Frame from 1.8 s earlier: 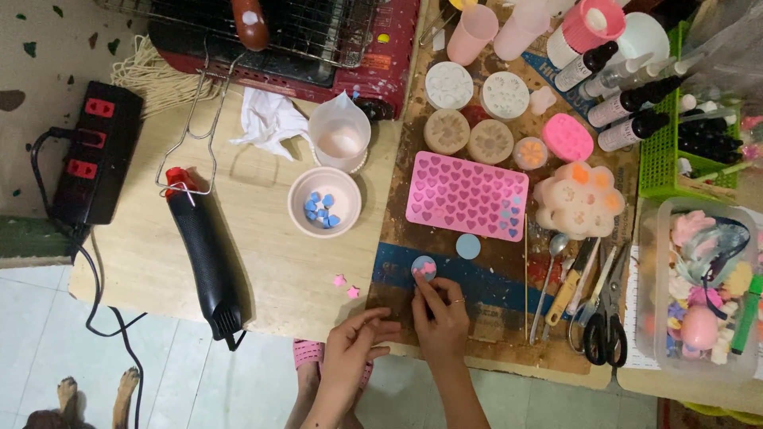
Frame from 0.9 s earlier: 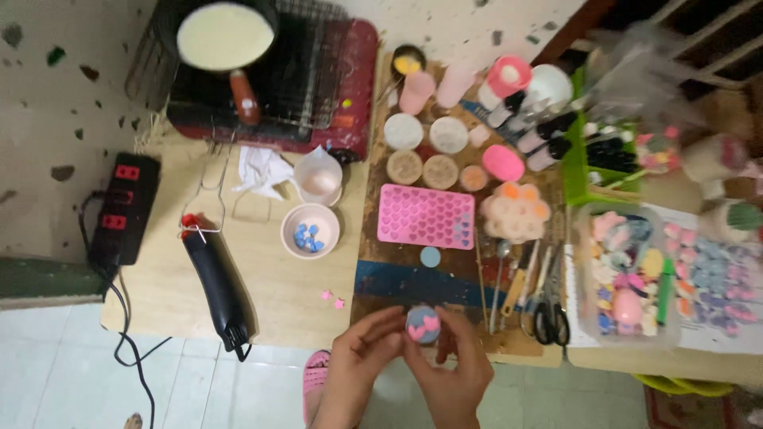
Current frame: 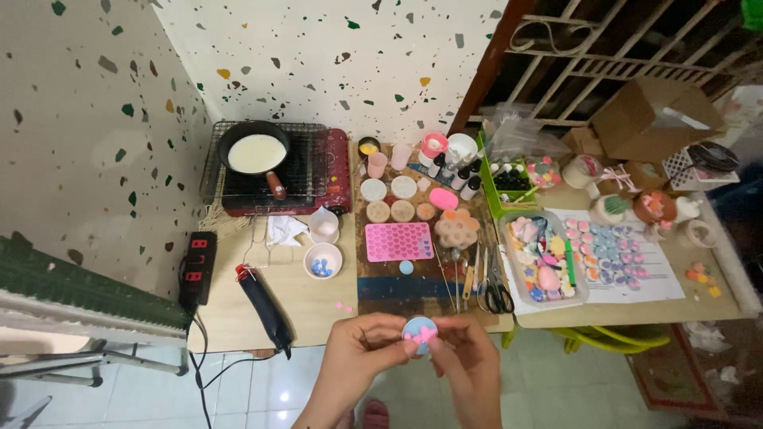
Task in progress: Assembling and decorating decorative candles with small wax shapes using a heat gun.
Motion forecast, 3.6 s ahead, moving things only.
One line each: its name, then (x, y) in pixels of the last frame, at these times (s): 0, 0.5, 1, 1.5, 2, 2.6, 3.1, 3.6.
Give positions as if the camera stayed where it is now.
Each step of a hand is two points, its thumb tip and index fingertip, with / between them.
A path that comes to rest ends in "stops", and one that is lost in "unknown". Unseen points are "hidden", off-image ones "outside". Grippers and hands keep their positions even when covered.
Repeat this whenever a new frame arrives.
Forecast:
blue tealight candle: (420, 335) (443, 336) (456, 343) (462, 347) (526, 331) (664, 290) (642, 282) (642, 282)
left hand: (410, 344)/(411, 327) (414, 329)/(427, 325) (432, 344)/(438, 331) (436, 345)/(442, 333) (484, 335)/(486, 328) (493, 243)/(489, 243) (428, 259)/(422, 265) (426, 279)/(418, 273)
right hand: (436, 340)/(438, 322) (446, 346)/(453, 323) (450, 345)/(461, 325) (452, 355)/(469, 327) (490, 348)/(513, 320) (637, 297)/(653, 294) (608, 301)/(631, 284) (616, 307)/(627, 300)

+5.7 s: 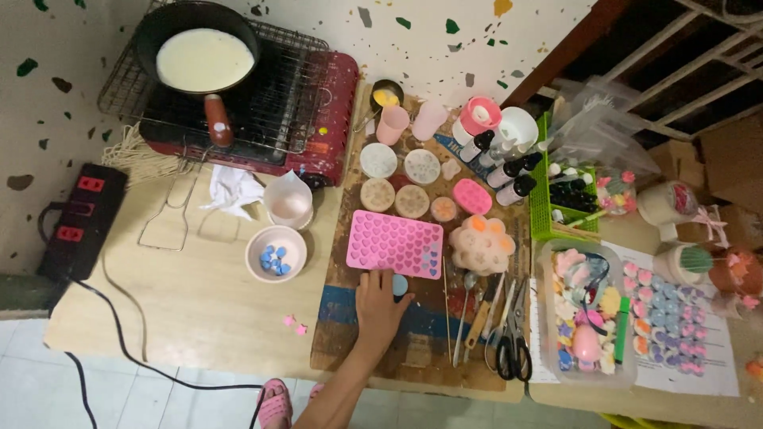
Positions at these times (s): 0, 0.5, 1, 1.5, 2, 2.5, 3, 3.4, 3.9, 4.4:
blue tealight candle: (398, 285) (367, 316) (367, 314) stops
black heat gun with red nozzle: hidden hidden (450, 401) (426, 335) (404, 330) (403, 323) stops
left hand: (410, 296)/(392, 273) (380, 326)/(367, 309) (372, 318)/(366, 308) (323, 359)/(297, 326) (280, 354)/(238, 332) (268, 325)/(238, 306) stops

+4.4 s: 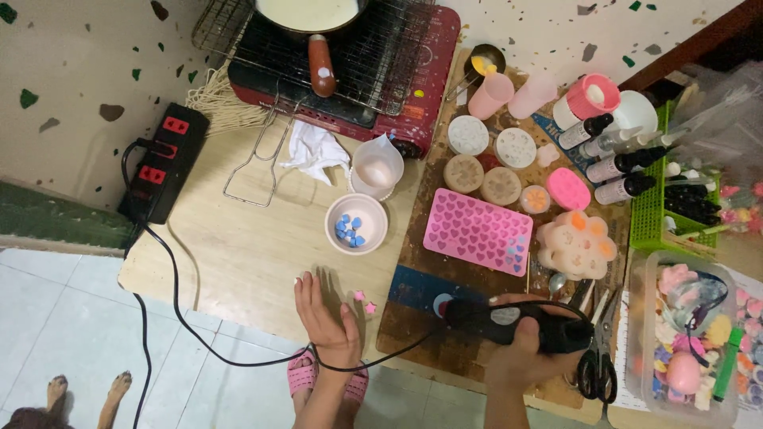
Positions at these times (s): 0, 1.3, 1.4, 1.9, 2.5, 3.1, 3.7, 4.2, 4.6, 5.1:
black heat gun with red nozzle: (516, 324) (533, 335) (540, 341) (518, 323) (516, 323) (517, 324) (524, 335) (245, 377) (239, 300) (246, 240)
small pink wax star: (371, 307) (371, 307) (371, 307) (371, 307) (371, 307) (371, 307) (371, 307) (371, 307) (368, 310) (437, 327)
left hand: (341, 303)/(315, 277) (343, 301)/(315, 275) (343, 303)/(315, 275) (342, 304)/(315, 276) (342, 303)/(314, 276) (341, 305)/(315, 276) (339, 308)/(316, 280) (251, 383)/(268, 382) (255, 311)/(229, 277) (268, 261)/(223, 235)
right hand: (529, 310)/(551, 307) (549, 327)/(576, 318) (552, 337)/(568, 326) (535, 314)/(548, 313) (532, 315)/(545, 313) (533, 314)/(542, 313) (543, 338)/(552, 325) unknown

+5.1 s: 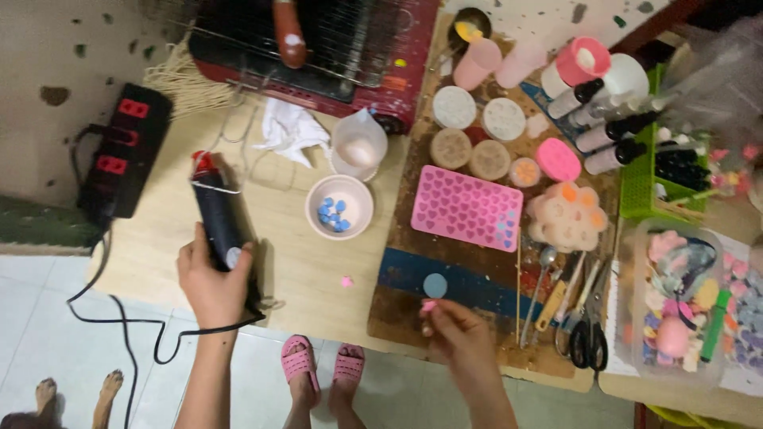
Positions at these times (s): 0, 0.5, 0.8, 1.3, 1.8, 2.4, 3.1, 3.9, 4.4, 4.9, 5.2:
black heat gun with red nozzle: (223, 229) (222, 233) (220, 234) (218, 234) (214, 239) (212, 216) (218, 234) (194, 246) stops
small pink wax star: (428, 306) (447, 286) (443, 285) (440, 284) (438, 282) (438, 282) (438, 282) hidden hidden (436, 283) (438, 281)
small pink wax star: (347, 281) (347, 281) (347, 281) (347, 281) (347, 281) (342, 282) (410, 292) (428, 290) (423, 283) stops
left hand: (249, 249)/(198, 224) (225, 264)/(200, 242) (228, 271)/(202, 249) (228, 272)/(201, 250) (238, 294)/(204, 270) (242, 276)/(213, 252) (323, 341)/(314, 306) (235, 307)/(215, 304) (240, 314)/(219, 308) (248, 321)/(230, 312) (249, 325)/(232, 315)
right hand: (434, 309)/(426, 303) (449, 290)/(448, 291) (445, 288)/(445, 287) (440, 287)/(445, 290) (457, 289)/(459, 288) (341, 294)/(351, 274) (408, 300)/(408, 290) (429, 293)/(428, 282) (426, 288)/(427, 280) (424, 288)/(429, 272) (429, 283)/(435, 267)

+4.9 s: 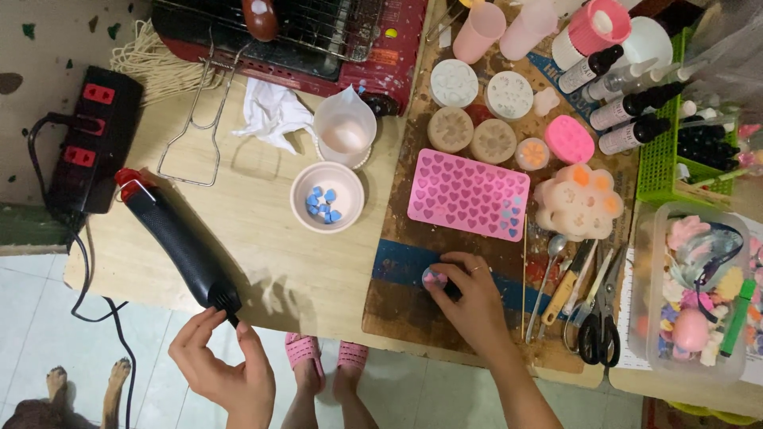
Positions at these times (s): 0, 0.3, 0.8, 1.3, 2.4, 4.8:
blue tealight candle: (434, 278) (435, 279) (434, 278) (437, 276) (522, 414) hidden
black heat gun with red nozzle: (179, 243) (180, 244) (195, 250) stops
left hand: (241, 322)/(221, 314) (243, 326)/(223, 317) (265, 334)/(250, 323) (379, 325)/(372, 297) (471, 384)/(473, 353) (369, 221)/(301, 179)
right hand: (428, 283)/(434, 266) (433, 278)/(440, 260) (425, 293)/(450, 270) (430, 289)/(446, 267) (496, 416)/(541, 386) unknown

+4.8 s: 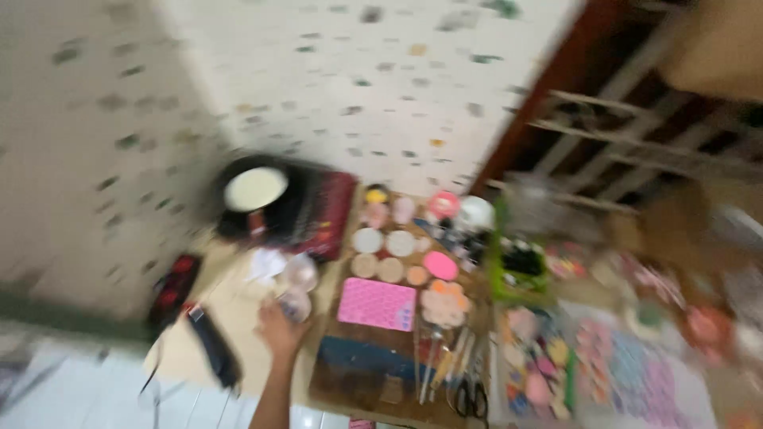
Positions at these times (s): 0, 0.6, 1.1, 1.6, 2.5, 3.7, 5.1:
pale pink bowl of wax shapes: (293, 306) (485, 374) outside (722, 403) (734, 407) (730, 402) outside

